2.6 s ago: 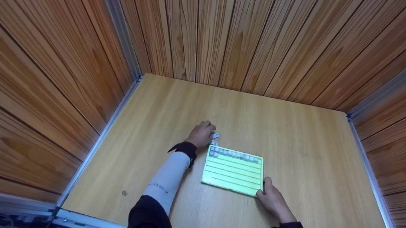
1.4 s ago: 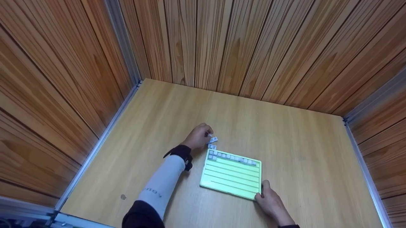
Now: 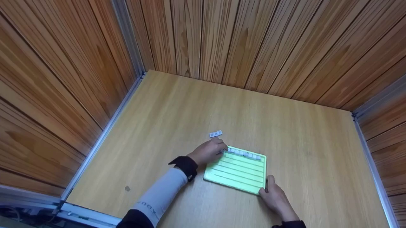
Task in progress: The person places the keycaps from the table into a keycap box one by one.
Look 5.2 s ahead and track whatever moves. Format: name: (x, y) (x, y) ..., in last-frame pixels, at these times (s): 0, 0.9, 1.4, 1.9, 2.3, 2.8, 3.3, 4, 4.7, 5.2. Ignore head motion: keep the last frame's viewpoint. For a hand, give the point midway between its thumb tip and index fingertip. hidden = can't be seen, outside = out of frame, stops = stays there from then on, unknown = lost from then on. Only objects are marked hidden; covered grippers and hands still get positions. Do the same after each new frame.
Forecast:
white keycap: (219, 132) (219, 132) (219, 132) (219, 132) (219, 132) hidden hidden (224, 135) (216, 140) (222, 147)
left hand: (228, 153) (227, 153) (228, 153) (222, 140) (222, 133) (226, 134) (225, 133) (229, 136) (226, 140) (229, 149)

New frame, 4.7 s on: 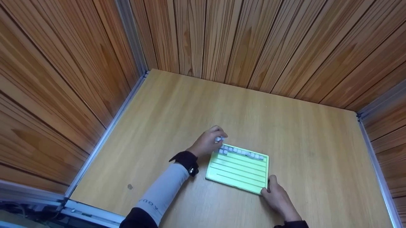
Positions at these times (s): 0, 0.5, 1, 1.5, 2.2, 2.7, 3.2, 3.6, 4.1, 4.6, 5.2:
white keycap: (218, 139) (225, 146) hidden hidden hidden hidden (230, 153) stops
left hand: (228, 140) (231, 148) (236, 153) (236, 153) (234, 154) (234, 154) (231, 147) (222, 139) (219, 136) stops

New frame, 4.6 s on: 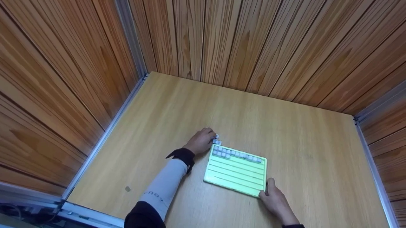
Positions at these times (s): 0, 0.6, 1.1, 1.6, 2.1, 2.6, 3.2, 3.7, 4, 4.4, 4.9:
white keycap: hidden (212, 137) (214, 137) (216, 140) (220, 146) (224, 146) (229, 151) hidden hidden hidden hidden
left hand: (218, 139) (216, 140) (220, 140) (224, 142) (228, 147) (230, 150) (234, 153) (237, 157) stops

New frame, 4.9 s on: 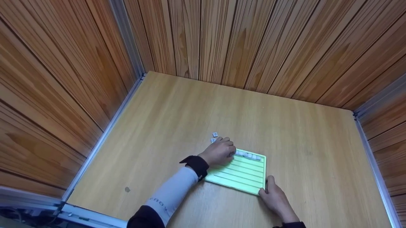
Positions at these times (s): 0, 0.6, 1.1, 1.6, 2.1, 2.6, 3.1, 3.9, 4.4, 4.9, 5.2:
white keycap: (215, 134) hidden hidden hidden hidden hidden (215, 137) (221, 140) (223, 142) (229, 146) (233, 150)
left hand: (234, 156) (226, 140) (222, 134) (221, 136) (220, 136) (223, 138) (224, 138) (227, 141) (229, 143) (236, 148) (239, 153)

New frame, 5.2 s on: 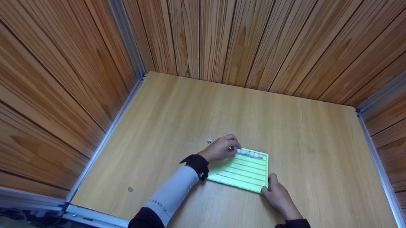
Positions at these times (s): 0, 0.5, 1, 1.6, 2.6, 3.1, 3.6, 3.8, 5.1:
white keycap: (209, 141) (209, 141) (209, 141) (209, 141) (209, 141) (210, 141) (210, 141) (210, 141) (225, 143)
left hand: (241, 152) (244, 155) (245, 158) (244, 158) (241, 156) (227, 145) (216, 140) (215, 140) (234, 147)

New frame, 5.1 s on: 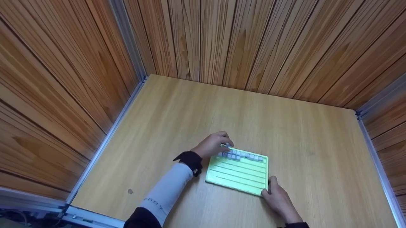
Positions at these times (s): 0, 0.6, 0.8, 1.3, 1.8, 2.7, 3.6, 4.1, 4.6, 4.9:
white keycap: (225, 145) (234, 149) (236, 149) (242, 155) hidden hidden (243, 158) stops
left hand: (234, 149) (241, 154) (242, 152) (245, 157) (247, 159) (248, 161) (233, 146) (229, 143) stops

